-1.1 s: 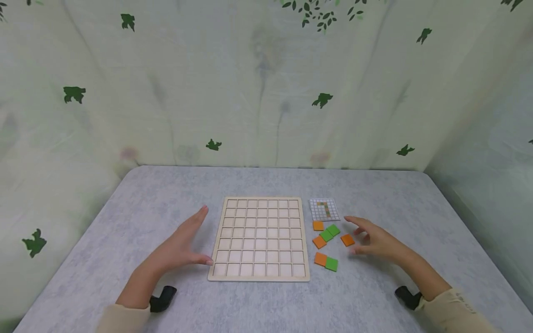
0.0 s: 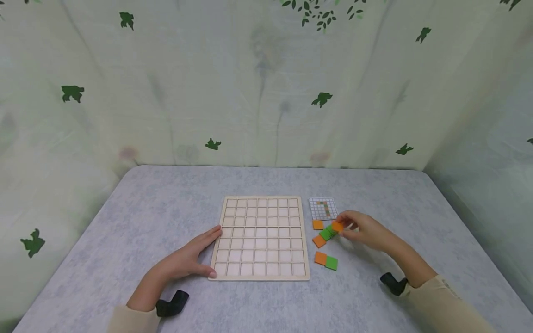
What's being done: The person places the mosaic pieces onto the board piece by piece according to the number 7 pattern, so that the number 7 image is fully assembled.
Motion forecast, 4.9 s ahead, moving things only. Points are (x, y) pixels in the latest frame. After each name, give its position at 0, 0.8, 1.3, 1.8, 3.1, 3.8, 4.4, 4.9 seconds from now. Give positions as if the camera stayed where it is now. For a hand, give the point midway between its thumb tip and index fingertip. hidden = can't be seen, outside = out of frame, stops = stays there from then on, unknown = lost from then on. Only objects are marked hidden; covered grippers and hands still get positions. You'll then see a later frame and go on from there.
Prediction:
orange square tile: (337, 226) (262, 199) (255, 209) (251, 211) stops
green square tile: (331, 230) (331, 230) (331, 230) (331, 230) (331, 230) (336, 233) (312, 206) (270, 194)
right hand: (329, 228) (255, 199) (248, 208) (245, 211) (315, 222) (326, 234) (301, 207) (261, 195)

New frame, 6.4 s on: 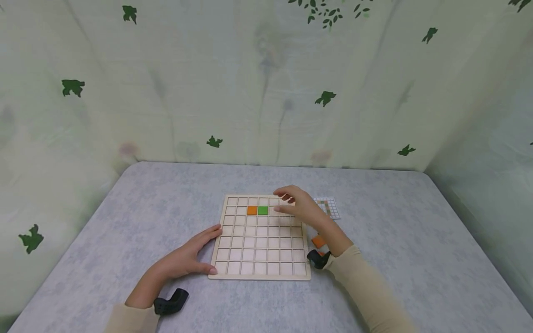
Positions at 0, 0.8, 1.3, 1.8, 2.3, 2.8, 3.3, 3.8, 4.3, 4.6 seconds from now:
orange square tile: hidden (318, 224) (317, 224) (304, 208) (276, 201) (274, 211) stops
right hand: (267, 201) (308, 222) (307, 223) (292, 208) (265, 200) (263, 210) (267, 201) (299, 208) (312, 231) (315, 236)

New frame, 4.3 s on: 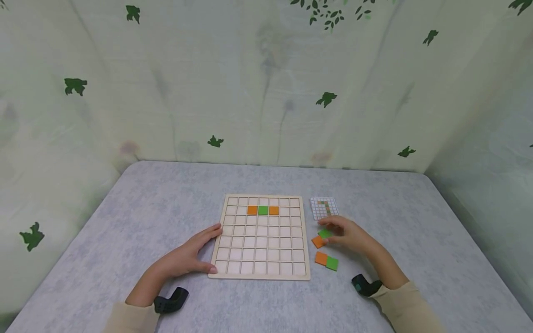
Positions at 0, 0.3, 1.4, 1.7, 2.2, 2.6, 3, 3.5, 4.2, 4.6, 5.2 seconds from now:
green square tile: (325, 234) (326, 236) (278, 205) (273, 215) (274, 220) stops
orange square tile: (318, 241) (318, 241) (318, 241) (318, 241) (318, 241) (318, 241) (318, 241) (316, 243) (293, 232) (278, 229) (273, 231)
right hand: (312, 231) (315, 236) (269, 206) (265, 215) (264, 221) (273, 213) (295, 225) (306, 243) (284, 233) (267, 229) (264, 230)

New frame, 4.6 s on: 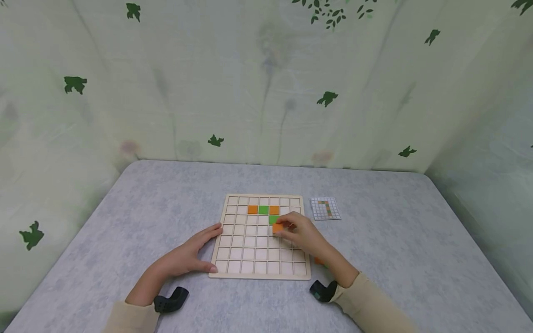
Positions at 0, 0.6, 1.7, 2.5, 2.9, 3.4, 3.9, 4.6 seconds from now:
green square tile: (332, 262) (332, 262) (332, 262) (329, 257) (300, 240) (275, 241) stops
right hand: (268, 228) (264, 230) (315, 254) (320, 257) (293, 241) (268, 240) (267, 240) (310, 248)

